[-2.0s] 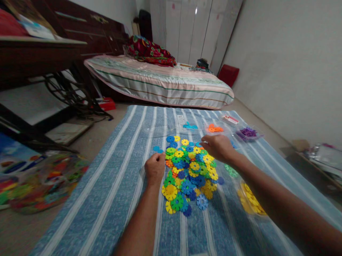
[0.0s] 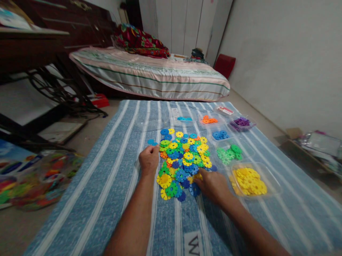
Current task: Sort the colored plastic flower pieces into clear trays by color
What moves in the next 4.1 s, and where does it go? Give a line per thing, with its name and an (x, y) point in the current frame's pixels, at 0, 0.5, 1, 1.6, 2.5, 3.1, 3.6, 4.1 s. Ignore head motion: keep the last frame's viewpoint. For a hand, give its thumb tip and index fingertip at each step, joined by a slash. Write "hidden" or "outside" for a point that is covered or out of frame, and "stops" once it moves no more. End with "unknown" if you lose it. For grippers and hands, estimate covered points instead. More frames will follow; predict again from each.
yellow flower piece: (205, 176) (205, 176) (205, 176) (205, 176) (205, 176) (203, 173) (248, 170) hidden
right hand: (199, 177)/(200, 175) (207, 175)/(207, 182) (232, 176)/(230, 174) (203, 182)/(200, 182) (212, 188)/(210, 184) (206, 179)/(206, 181) (253, 171)/(253, 176) (198, 185)/(198, 187)

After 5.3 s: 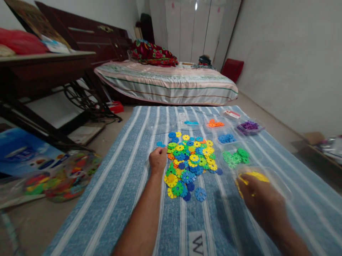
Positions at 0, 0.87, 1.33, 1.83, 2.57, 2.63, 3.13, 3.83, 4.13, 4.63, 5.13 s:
left hand: (166, 147)/(165, 155) (168, 149)/(167, 156) (168, 150)/(169, 154) (183, 156)/(177, 149) (195, 175)/(191, 163) (196, 177)/(192, 164) (199, 190)/(197, 176) (171, 159)/(167, 152) (174, 151)/(169, 148) (183, 140)/(177, 136) (191, 147)/(185, 145)
right hand: (239, 182)/(239, 179) (202, 167)/(202, 162) (211, 161)/(211, 159) (212, 161)/(212, 160) stops

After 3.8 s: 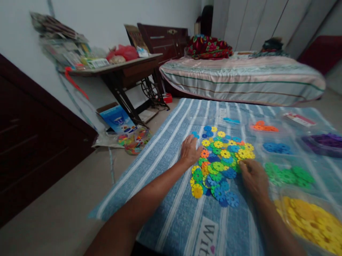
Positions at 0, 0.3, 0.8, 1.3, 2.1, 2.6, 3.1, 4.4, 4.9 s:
left hand: (201, 147)/(199, 139) (206, 141)/(202, 136) (217, 133)/(211, 128) (223, 141)/(218, 138) (215, 129)/(213, 132) (217, 124)/(215, 129) (282, 162)/(281, 164) (197, 193)/(196, 187) (205, 191)/(197, 197)
right hand: (240, 163)/(239, 165) (239, 162)/(238, 163) (238, 160)/(236, 162) (238, 159)/(236, 161) (238, 157)/(234, 158) (238, 156)/(235, 158) unknown

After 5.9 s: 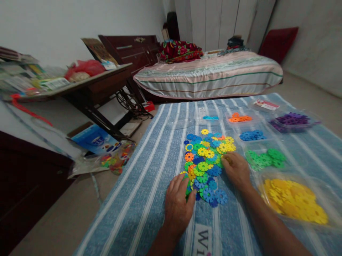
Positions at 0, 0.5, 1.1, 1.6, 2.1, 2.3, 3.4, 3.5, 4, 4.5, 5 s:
green flower piece: hidden hidden (202, 193) (204, 183) hidden hidden hidden hidden hidden hidden hidden
green flower piece: hidden hidden hidden hidden (190, 199) (190, 199) (257, 160) hidden hidden hidden hidden
light blue flower piece: hidden hidden hidden hidden hidden hidden (204, 196) (204, 196) (199, 195) (194, 198) (207, 140)
left hand: (191, 190)/(190, 180) (206, 210)/(211, 197) (201, 197)/(199, 187) (205, 184)/(203, 191) (219, 161)/(219, 160) (191, 191)/(188, 194) (236, 162)/(230, 156) (227, 164)/(224, 162) (197, 201)/(197, 195) (197, 201)/(192, 204) (206, 139)/(202, 141)

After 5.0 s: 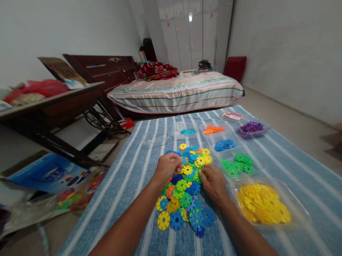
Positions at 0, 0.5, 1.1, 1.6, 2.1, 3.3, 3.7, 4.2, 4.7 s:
light blue flower piece: (164, 203) (164, 203) (164, 205) (164, 204) (176, 147) hidden hidden hidden hidden
left hand: (183, 159)/(180, 161) (173, 159)/(171, 161) (163, 210)/(166, 208) (166, 207)/(162, 213) (180, 146)/(174, 148) (184, 205)/(186, 201) (187, 187)/(185, 195) (215, 164)/(215, 165) (197, 210)/(197, 213)

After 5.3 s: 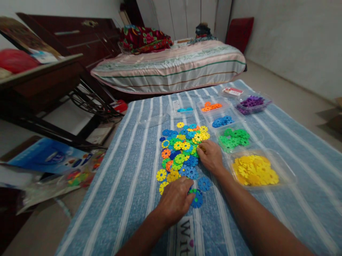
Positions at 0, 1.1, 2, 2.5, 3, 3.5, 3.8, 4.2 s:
green flower piece: (193, 193) (188, 198) (221, 147) hidden hidden hidden hidden hidden
left hand: (192, 196)/(193, 192) (191, 192)/(187, 181) (215, 154)/(215, 146) (185, 162)/(185, 165) (184, 185)/(186, 186) (179, 182)/(178, 174) (180, 179)/(177, 174) (179, 179)/(178, 180)

